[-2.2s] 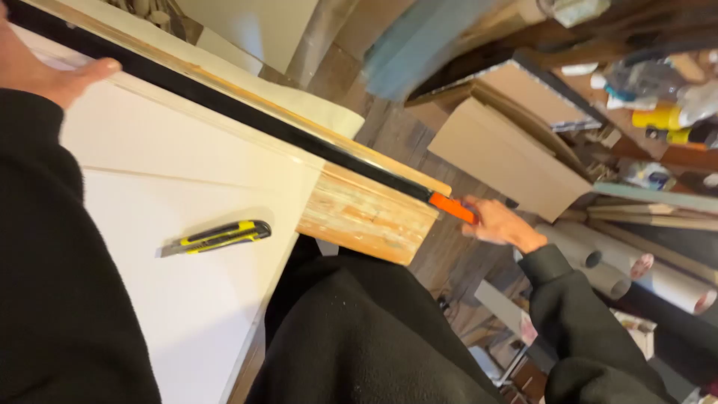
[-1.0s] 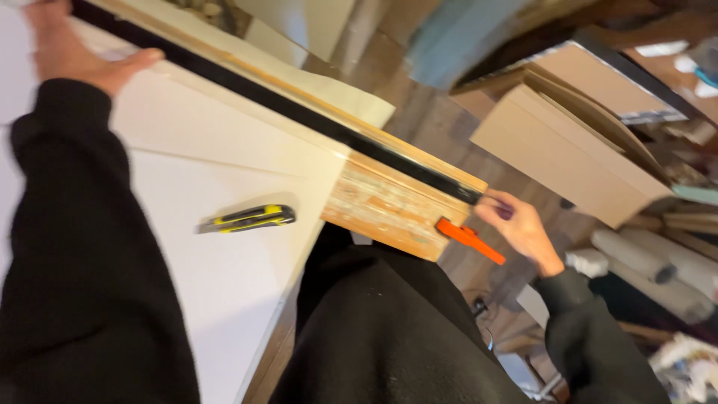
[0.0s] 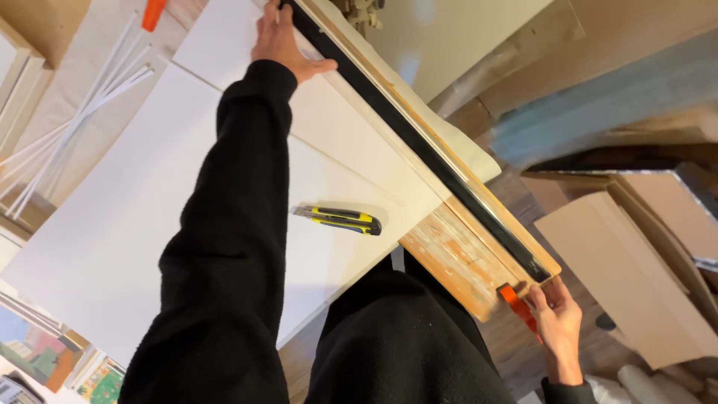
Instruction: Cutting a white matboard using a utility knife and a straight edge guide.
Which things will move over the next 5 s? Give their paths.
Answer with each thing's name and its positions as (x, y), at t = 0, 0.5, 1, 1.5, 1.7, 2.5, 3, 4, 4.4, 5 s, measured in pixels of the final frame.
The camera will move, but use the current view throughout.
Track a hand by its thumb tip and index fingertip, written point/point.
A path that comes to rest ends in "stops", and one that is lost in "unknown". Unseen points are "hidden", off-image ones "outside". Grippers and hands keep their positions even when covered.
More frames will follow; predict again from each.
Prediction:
thin white matboard strip: (294, 138) (294, 138) (294, 138) (294, 138) (284, 124) (374, 94) (383, 85) (396, 93) (385, 77) (388, 88)
left hand: (331, 66)/(286, 5) (330, 64)/(286, 3) (318, 75)/(286, 10) (308, 93)/(293, 33) (287, 143)/(294, 123) (356, 72)/(357, 75) (357, 61)/(367, 65) (370, 107)/(392, 89) (400, 138)/(423, 113) (408, 146)/(424, 138)
right hand: (536, 291)/(545, 271) (524, 286)/(535, 270) (519, 285)/(534, 268) (527, 277)/(552, 254) (431, 233)/(433, 222) (458, 197)/(462, 187) (465, 183)/(466, 171) (475, 178)/(471, 164) (460, 193)/(478, 167) (459, 187)/(475, 165)

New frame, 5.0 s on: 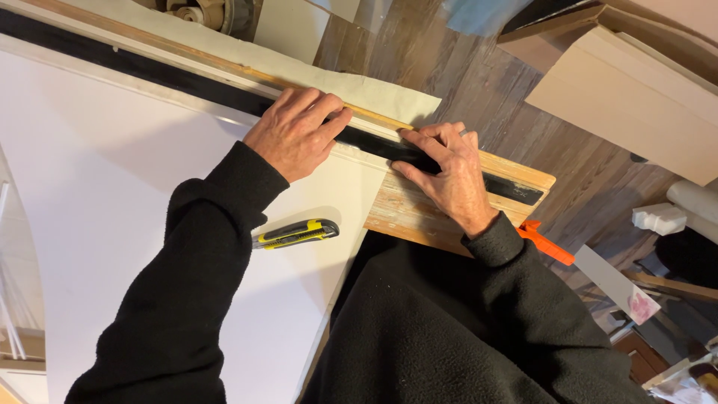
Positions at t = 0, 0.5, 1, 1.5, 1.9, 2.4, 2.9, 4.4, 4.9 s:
thin white matboard strip: (256, 89) (251, 88) (254, 91) (255, 89) (232, 83) stops
large white matboard: (135, 213) (135, 213) (135, 213) (135, 213) (135, 213) (135, 213) (176, 235) (165, 249) (168, 241)
left hand: (326, 130)/(339, 115) (326, 126)/(337, 113) (325, 127)/(334, 118) (329, 117)/(340, 112) (122, 126)/(72, 105) (154, 393)/outside (166, 383)/(166, 390) (153, 399)/outside (141, 365)/(99, 398)
right hand: (394, 162)/(401, 133) (391, 161)/(398, 130) (387, 163)/(396, 133) (387, 166)/(396, 133) (384, 179)/(394, 145) (390, 183)/(400, 152) (399, 160)/(403, 133) (374, 182)/(381, 148) (369, 184)/(376, 145)

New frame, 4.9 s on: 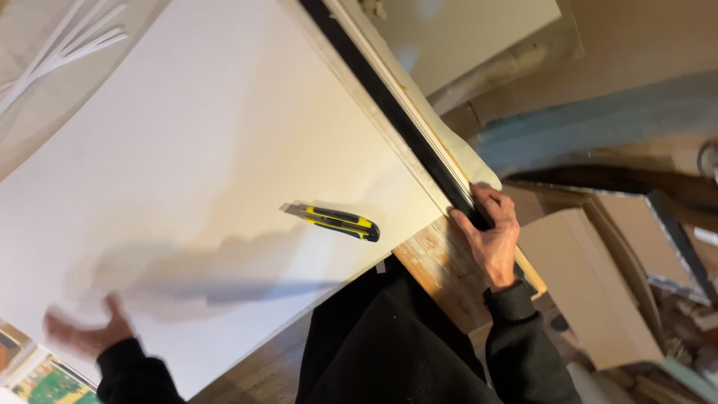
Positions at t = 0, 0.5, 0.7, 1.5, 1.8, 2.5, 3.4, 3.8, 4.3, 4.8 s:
left hand: (109, 294)/(48, 308) (358, 91)/(403, 73) (357, 90)/(390, 81) (358, 109)/(395, 83) (363, 103)/(395, 83) (366, 103)/(394, 81) (364, 84)/(399, 74) (358, 82)/(388, 75) (356, 83)/(383, 76) (404, 145)/(433, 131)
right hand: (451, 215)/(471, 188) (463, 221)/(479, 194) (463, 222)/(479, 194) (466, 221)/(480, 192) (465, 221)/(480, 193) (463, 220)/(478, 191) (460, 216)/(479, 186) stops

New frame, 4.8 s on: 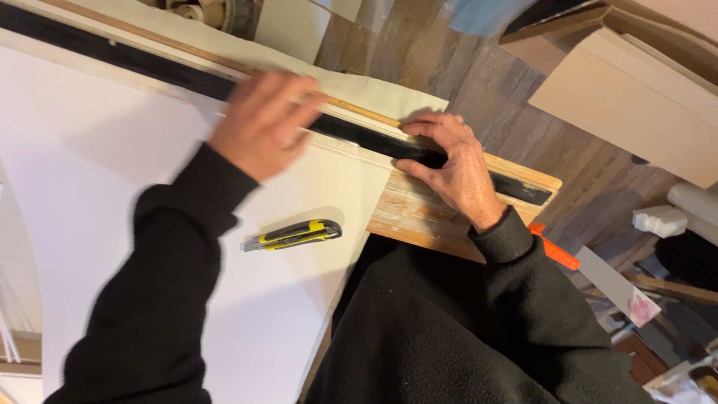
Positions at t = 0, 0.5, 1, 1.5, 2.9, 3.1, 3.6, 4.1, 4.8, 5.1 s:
thin white matboard strip: (247, 81) (236, 77) (223, 67) (236, 73) (244, 82) stops
left hand: (302, 127)/(319, 96) (278, 108)/(298, 90) (278, 99)/(295, 87) (275, 104)/(293, 84) (347, 131)/(362, 120) (347, 130)/(361, 121) (347, 128)/(362, 122) stops

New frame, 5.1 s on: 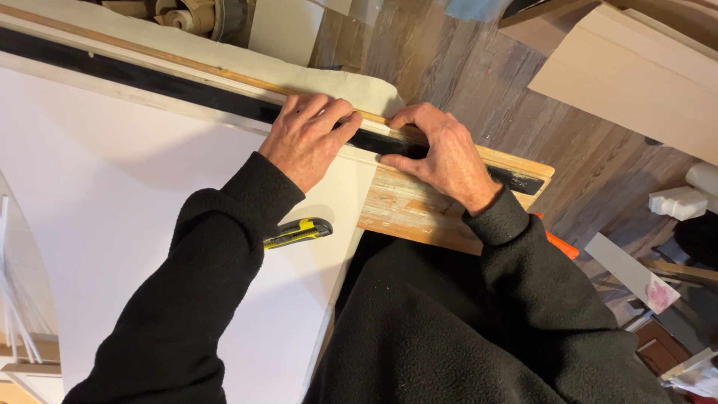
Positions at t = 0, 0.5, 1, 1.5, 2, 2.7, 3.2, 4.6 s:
orange spring clamp: (560, 244) (560, 244) (512, 232) (525, 216) (530, 196) (512, 225) hidden hidden
left hand: (337, 127)/(350, 123) (320, 129)/(332, 125) (323, 128)/(339, 119) (323, 128)/(340, 118) (326, 127)/(342, 118) (351, 118)/(352, 115) (176, 92)/(178, 82) (89, 66)/(56, 24)
right hand: (384, 163)/(394, 127) (539, 255)/(556, 207) (523, 249)/(514, 215) (535, 224)/(536, 214) (542, 207)/(545, 194) (450, 144)/(446, 121) (188, 56)/(175, 42) (125, 67)/(109, 41)

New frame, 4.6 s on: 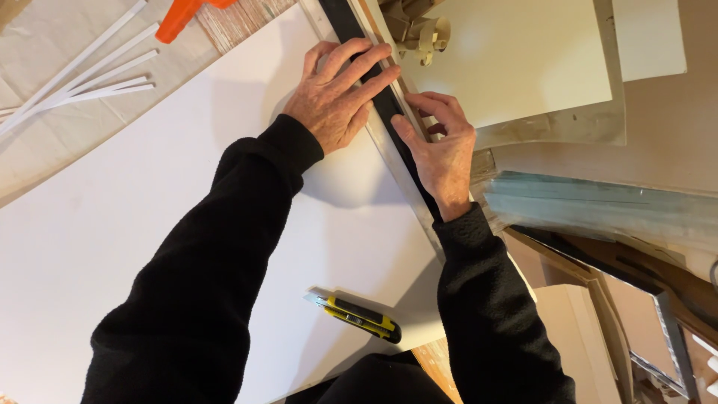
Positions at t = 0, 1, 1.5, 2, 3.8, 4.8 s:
orange spring clamp: (185, 11) (185, 11) (185, 11) outside hidden outside
left hand: (367, 96)/(394, 66) (363, 97)/(396, 74) (393, 117)/(403, 86) (393, 130)/(398, 114) (386, 128)/(414, 100) (390, 125)/(411, 88)
right hand: (396, 125)/(405, 101) (357, 291)/(369, 259) (220, 88)/outside (224, 17)/outside unknown

